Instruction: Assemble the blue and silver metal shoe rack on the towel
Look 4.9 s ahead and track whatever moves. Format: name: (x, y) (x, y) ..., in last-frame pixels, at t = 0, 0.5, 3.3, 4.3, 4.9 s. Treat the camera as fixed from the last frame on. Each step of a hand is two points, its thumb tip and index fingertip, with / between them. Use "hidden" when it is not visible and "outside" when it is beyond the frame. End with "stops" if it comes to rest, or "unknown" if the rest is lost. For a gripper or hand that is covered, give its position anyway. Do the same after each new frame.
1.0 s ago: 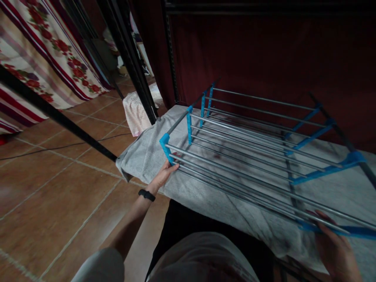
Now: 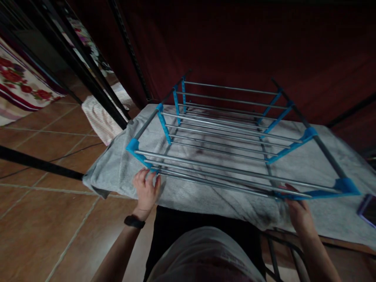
left hand: (162, 179)/(158, 171) (176, 174)/(178, 171) (167, 174)/(173, 172) (159, 178)/(161, 170) (155, 168)/(153, 161)
right hand: (287, 198)/(285, 190) (291, 197)/(287, 190) (280, 202)/(281, 192) (227, 189)/(220, 183) (230, 189)/(223, 182)

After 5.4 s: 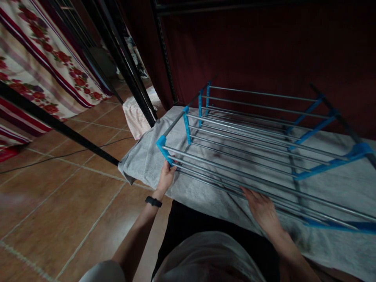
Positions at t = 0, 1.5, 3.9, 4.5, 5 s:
blue and silver metal shoe rack: (242, 150) (239, 143) (243, 149) (241, 148) (234, 141)
left hand: (178, 166)/(175, 160) (179, 163)/(176, 153) (177, 172)/(176, 168) (178, 171)/(177, 168) unknown
right hand: (248, 198)/(241, 189) (248, 197)/(240, 186) (232, 195)/(227, 189) (232, 195)/(226, 189) (229, 195)/(224, 187)

